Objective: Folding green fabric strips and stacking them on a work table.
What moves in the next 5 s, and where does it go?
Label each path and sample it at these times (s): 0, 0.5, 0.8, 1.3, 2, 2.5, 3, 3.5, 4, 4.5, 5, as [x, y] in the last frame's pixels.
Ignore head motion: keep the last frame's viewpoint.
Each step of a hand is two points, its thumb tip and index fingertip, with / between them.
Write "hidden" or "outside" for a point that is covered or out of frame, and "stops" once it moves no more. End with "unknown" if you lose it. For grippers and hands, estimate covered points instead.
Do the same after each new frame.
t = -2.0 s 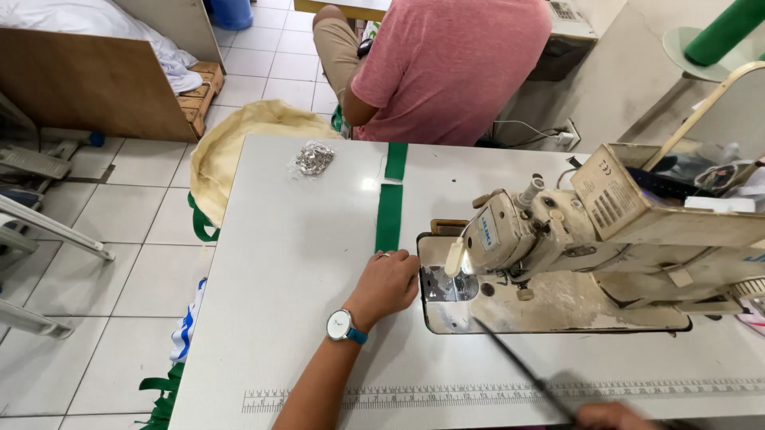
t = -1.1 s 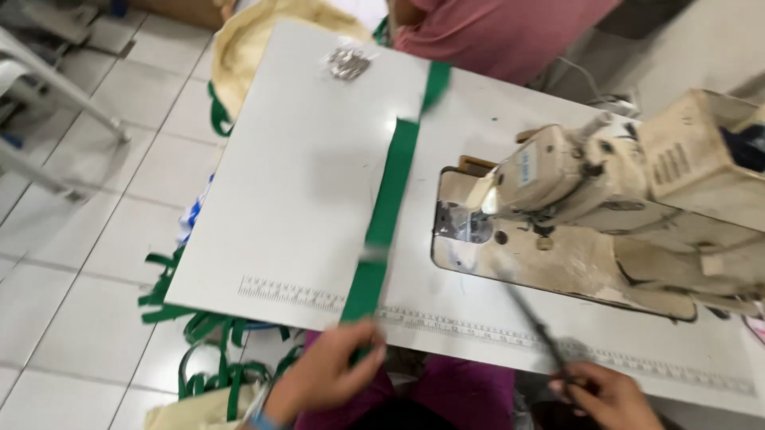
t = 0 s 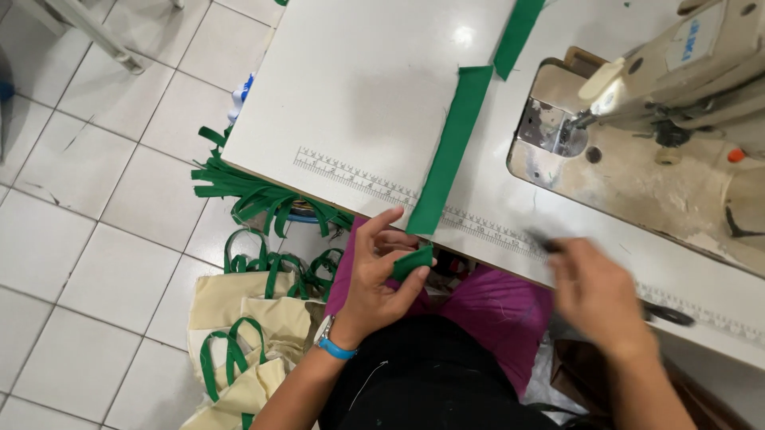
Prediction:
large black scissors: [616, 293] [545, 284] [596, 257] [552, 243] [576, 291] hidden hidden hidden hidden hidden hidden
small dark thread snips: hidden hidden hidden hidden hidden [495, 317] [501, 329] [497, 291] [499, 274] [488, 304] [473, 343]
green fabric strip: [412, 260] [437, 279] [375, 347] [363, 316] [418, 318] [342, 226] [412, 93] stops
green fabric strip: [452, 149] [464, 171] [439, 297] [428, 280] [447, 340] [333, 219] [388, 110] stops
green fabric strip: [518, 36] [531, 45] [513, 121] [502, 112] [469, 219] [485, 248] [477, 262] [452, 281] [476, 295] [399, 170] [429, 111]
green fabric strip: hidden hidden [531, 8] [524, 7] [516, 54] [513, 112] [502, 127] [502, 127] [493, 177] [478, 241] [460, 257]
green fabric strip: hidden hidden hidden hidden outside [579, 1] [542, 67] [542, 67] [542, 67] [548, 92] [540, 106]
left hand: [424, 265]/[430, 257] [443, 276]/[450, 263] outside/[400, 417] [387, 323]/[396, 273] [408, 318]/[454, 325] [398, 164]/[406, 127] [450, 203]/[422, 222] [450, 288]/[444, 286] [471, 307]/[471, 298] [417, 108]/[405, 82] [474, 167]/[455, 145]
right hand: [559, 263]/[556, 242] [484, 265]/[481, 249] [507, 233]/[535, 224] [479, 216]/[487, 205] [505, 293]/[489, 262] [477, 312]/[453, 285] [475, 339]/[437, 303] [493, 302]/[489, 294] [498, 282]/[488, 261] [458, 306]/[447, 279] [439, 349]/[421, 320]

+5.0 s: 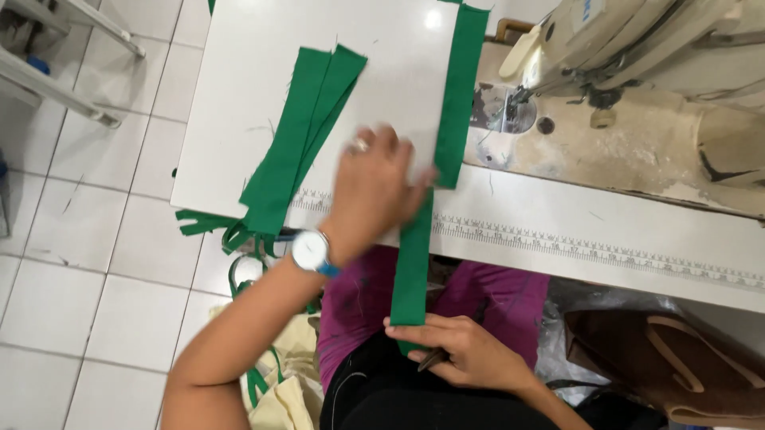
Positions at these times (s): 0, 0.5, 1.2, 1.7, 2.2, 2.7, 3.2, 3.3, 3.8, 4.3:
small dark thread snips: [445, 346] [472, 285] [461, 287] [459, 308] [458, 328] [471, 275] [467, 299] [464, 296] [503, 276] [476, 307]
green fabric strip: [412, 263] [417, 292] [439, 291] [388, 338] [323, 147] [323, 147] [323, 147] [323, 147] [323, 147] hidden
green fabric strip: [460, 96] [444, 173] [449, 201] [438, 243] [432, 269] [447, 291] [444, 301] [445, 302] [453, 336] [318, 141]
green fabric strip: hidden [441, 69] [441, 69] [442, 98] [457, 101] [437, 181] [452, 187] [453, 187] [465, 213] [444, 246]
green fabric strip: hidden hidden hidden hidden hidden [477, 79] [477, 79] [477, 79] [493, 89] [495, 77]
left hand: [420, 166]/[398, 147] [427, 294]/[418, 283] [442, 301]/[441, 300] [389, 326]/[391, 328] [405, 142]/[385, 157] [430, 302]/[424, 295] [443, 309]/[431, 311] [444, 310]/[433, 312] [444, 341]/[436, 339] [328, 41]/[309, 5]
right hand: [413, 357]/[388, 332] [471, 292]/[473, 277] [460, 296]/[463, 282] [430, 317]/[422, 303] [425, 334]/[411, 303] [482, 283]/[475, 273] [464, 298]/[481, 294] [461, 297]/[474, 289] [458, 277]/[457, 235] [440, 298]/[424, 293]

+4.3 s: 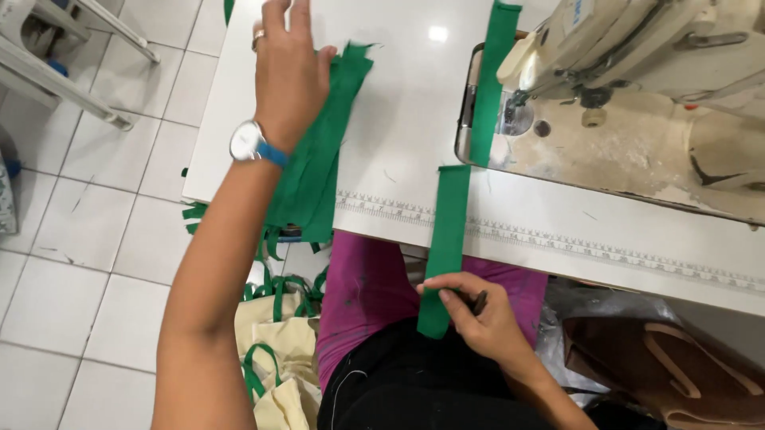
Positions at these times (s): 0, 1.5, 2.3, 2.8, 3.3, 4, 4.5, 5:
small dark thread snips: [476, 302] [487, 265] [452, 340] [452, 275] [441, 274] [473, 293] [465, 283] [456, 272]
green fabric strip: [446, 245] [449, 324] [336, 163] [336, 163] [336, 163] hidden hidden hidden
green fabric strip: [493, 84] [463, 197] [421, 282] [405, 291] [402, 284] [329, 152] [359, 154] [359, 154]
green fabric strip: hidden [475, 68] [463, 116] [427, 161] [443, 179] [452, 245] [415, 320] [431, 281]
green fabric strip: hidden hidden [494, 9] [451, 60] [451, 60] [480, 64] [457, 126] [460, 164]
left hand: [340, 53]/[324, 20] [447, 327]/[443, 326] [460, 219]/[425, 211] [412, 285]/[383, 271] [424, 283]/[426, 268] [347, 76]/[357, 47] [440, 241]/[432, 238] [447, 286]/[436, 285]
right hand: [442, 294]/[426, 289] [484, 274]/[469, 261] [414, 347]/[429, 355] [452, 284]/[453, 273] [445, 278]/[445, 272] [444, 288]/[430, 282] [454, 331]/[430, 300] [457, 278]/[462, 269]

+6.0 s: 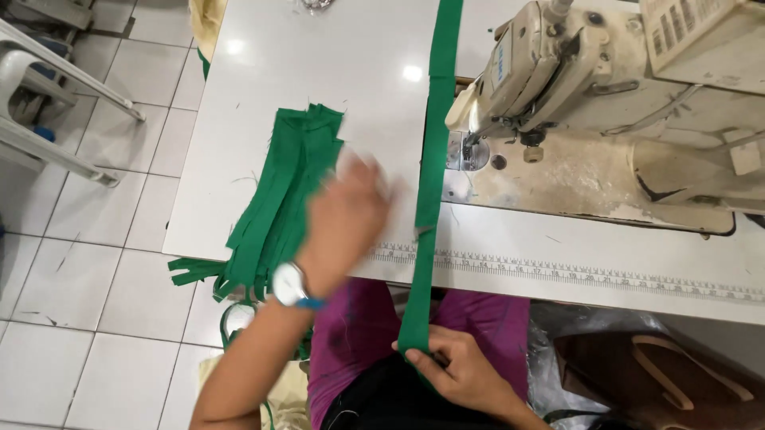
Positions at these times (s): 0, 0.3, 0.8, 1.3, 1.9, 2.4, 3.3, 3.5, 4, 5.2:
small dark thread snips: [438, 357] [437, 341] [435, 313] [440, 308] [451, 316] [443, 312] [426, 304] [424, 303] [426, 305] hidden
green fabric strip: [418, 293] [398, 355] [417, 337] [420, 336] [326, 233] [313, 193] [313, 193] [313, 193] [313, 193] hidden
green fabric strip: [435, 149] [421, 172] [393, 223] [394, 230] [422, 274] [384, 374] [403, 314] [406, 311] [411, 314] [300, 183]
green fabric strip: [447, 36] [420, 112] [420, 112] [420, 112] [428, 120] [415, 209] [409, 213] [405, 215] [401, 215] [378, 355]
green fabric strip: hidden hidden hidden hidden hidden [423, 108] [423, 108] [423, 108] [423, 108] [413, 177]
left hand: [395, 186]/[361, 166] [412, 277]/[404, 279] [403, 342]/[400, 348] [408, 342]/[403, 349] [293, 168]/[273, 174] [400, 295]/[392, 300] [406, 325]/[411, 317] [408, 322]/[409, 315] [410, 322]/[412, 315] [398, 279]/[397, 261]
right hand: [409, 352]/[396, 345] [423, 366]/[410, 337] [443, 319]/[441, 304] [442, 313]/[437, 307] [423, 315]/[406, 314] [413, 396]/[413, 379] [427, 311]/[429, 304] [425, 309]/[427, 301] [433, 309]/[434, 301] [419, 381]/[401, 346]

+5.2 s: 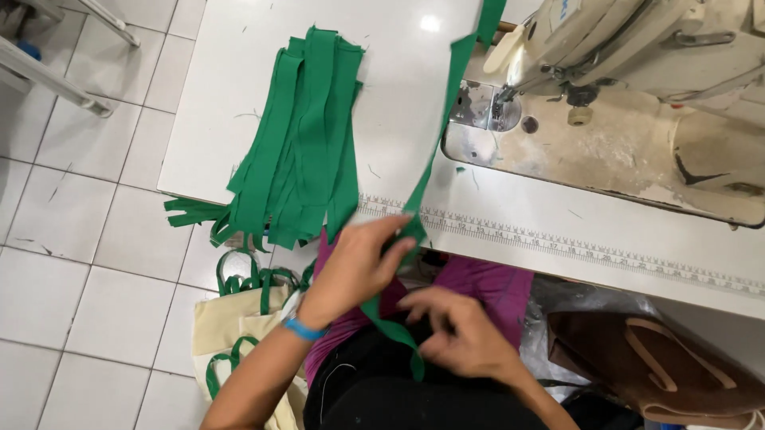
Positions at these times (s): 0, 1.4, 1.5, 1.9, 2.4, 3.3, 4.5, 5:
small dark thread snips: hidden [459, 302] [441, 324] [446, 304] [451, 279] [471, 293] [445, 277] [475, 291]
green fabric strip: [385, 317] [313, 128] [313, 128] [313, 128] [313, 128] hidden hidden hidden
green fabric strip: [440, 131] [438, 240] [425, 253] [404, 278] [435, 293] [342, 166] [327, 175] [327, 175]
green fabric strip: [490, 18] [485, 67] [474, 85] [437, 136] [447, 179] [445, 267] [426, 287] [358, 232]
green fabric strip: hidden hidden outside [446, 26] [446, 26] [455, 93] [426, 178] [455, 245]
green fabric strip: hidden hidden hidden hidden hidden hidden [446, 65] [469, 85]
left hand: [411, 241]/[411, 222] [329, 62]/[310, 11] [387, 120]/[369, 95] [410, 260]/[412, 250] [425, 295]/[428, 292] [340, 103]/[329, 85] [426, 301]/[419, 293] [360, 151]/[351, 139]
right hand: [424, 346]/[406, 308] [428, 295]/[417, 294] [414, 313]/[410, 317] [467, 296]/[435, 289] [447, 282]/[451, 273] [440, 283]/[420, 284] [449, 280]/[444, 273] [446, 279]/[425, 275]

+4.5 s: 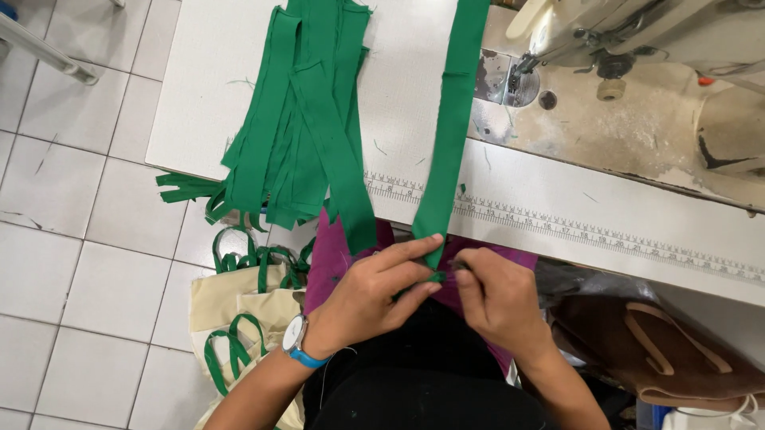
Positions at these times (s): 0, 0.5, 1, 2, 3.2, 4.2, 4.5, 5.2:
small dark thread snips: [457, 266] [486, 281] [452, 310] [448, 310] [458, 276] [479, 279] [456, 301] [465, 260]
green fabric strip: [335, 155] [335, 155] [294, 104] [298, 81] [274, 38] stops
green fabric strip: [436, 276] [367, 217] [364, 123] stops
green fabric strip: [445, 161] [468, 233] [442, 256] [440, 252] [441, 283] [370, 137] [381, 155] [381, 155]
green fabric strip: [469, 36] [490, 60] [476, 79] [477, 77] [455, 160] [460, 230] [440, 246] [438, 276]
green fabric strip: hidden hidden hidden outside outside [483, 41] [476, 55] [453, 147]
left hand: [437, 291]/[430, 283] [373, 130]/[364, 117] [310, 80]/[287, 66] [322, 4]/outside [435, 301]/[425, 303] [362, 120]/[365, 130] [406, 55]/[387, 37] [429, 283]/[422, 282]
right hand: [461, 269]/[455, 261] [457, 267]/[433, 263] [427, 299]/[409, 297] [423, 302]/[406, 299] [452, 282]/[460, 272] [448, 269]/[427, 268] [427, 291]/[413, 288] [470, 270]/[471, 261]

